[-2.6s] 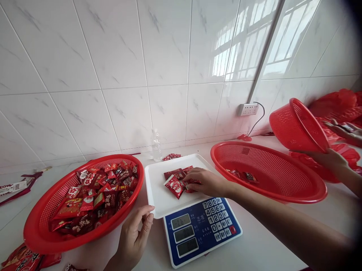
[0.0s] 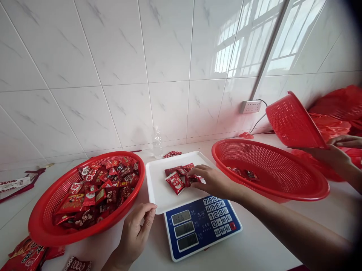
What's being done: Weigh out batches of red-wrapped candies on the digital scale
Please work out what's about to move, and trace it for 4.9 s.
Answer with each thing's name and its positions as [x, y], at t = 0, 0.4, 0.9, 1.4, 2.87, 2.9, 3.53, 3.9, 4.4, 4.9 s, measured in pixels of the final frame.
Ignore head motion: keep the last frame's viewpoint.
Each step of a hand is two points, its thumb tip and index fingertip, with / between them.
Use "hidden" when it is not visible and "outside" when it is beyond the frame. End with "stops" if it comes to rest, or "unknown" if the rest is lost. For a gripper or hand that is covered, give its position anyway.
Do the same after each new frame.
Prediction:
red candy packet with white edges: [176, 183] [176, 183] [176, 183] [176, 183] [181, 188] [181, 188] [180, 190] [180, 190] stops
right hand: [192, 185]/[187, 178] [186, 177]/[182, 174] [189, 173]/[180, 176] [184, 185]/[178, 168] [195, 188]/[178, 174] [196, 187]/[179, 173] [201, 185]/[191, 181] [187, 198]/[183, 193] [191, 196]/[180, 192] [188, 190]/[180, 194]

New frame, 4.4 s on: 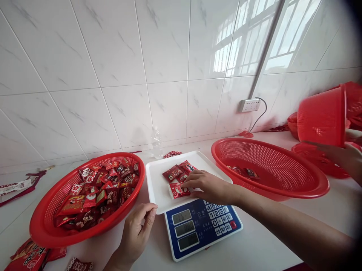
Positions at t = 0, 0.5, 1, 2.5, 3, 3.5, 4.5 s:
red candy packet with white edges: [179, 190] [178, 187] [181, 176] [178, 182] stops
small dark red candy packet: hidden hidden hidden [197, 179] [197, 179] [197, 179] [234, 152]
right hand: [191, 196]/[180, 192] [188, 189]/[180, 193] [189, 177]/[181, 170] [208, 216]/[196, 206] unknown

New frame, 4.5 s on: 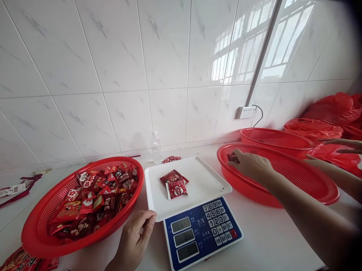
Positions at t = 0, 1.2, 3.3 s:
red candy packet with white edges: [176, 189] [172, 177] hidden
left hand: [154, 218]/[158, 218] [150, 218]/[155, 216] [148, 216]/[150, 212]
right hand: [227, 159]/[230, 157] [168, 176]/[174, 177] [214, 192]/[213, 190]

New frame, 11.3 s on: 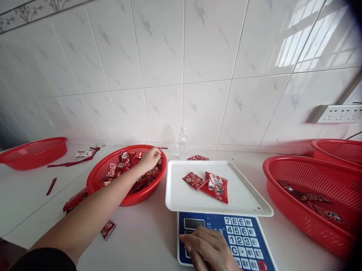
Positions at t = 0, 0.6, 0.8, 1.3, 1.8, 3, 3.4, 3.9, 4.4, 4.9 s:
dark red candy packet with round logo: hidden hidden hidden [139, 166] [183, 188] [191, 196] [191, 192] stops
small red and yellow candy bar: hidden hidden hidden [145, 167] [204, 195] stops
red and black candy packet: hidden hidden hidden hidden hidden hidden hidden [145, 183] [173, 169] [187, 174]
left hand: [163, 157]/[165, 155] [141, 192]/[147, 185] [144, 191]/[148, 186] [147, 165]/[144, 163] [187, 188]/[194, 178] [198, 180]/[194, 166] [142, 191]/[145, 186] [145, 189]/[143, 188] [176, 167]/[175, 170] [224, 199]/[217, 178]

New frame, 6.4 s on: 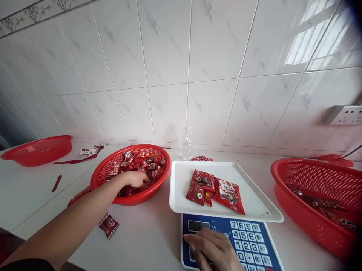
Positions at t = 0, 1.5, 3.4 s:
left hand: [146, 190]/[145, 189] [196, 180]/[197, 177] [155, 183]/[154, 176]

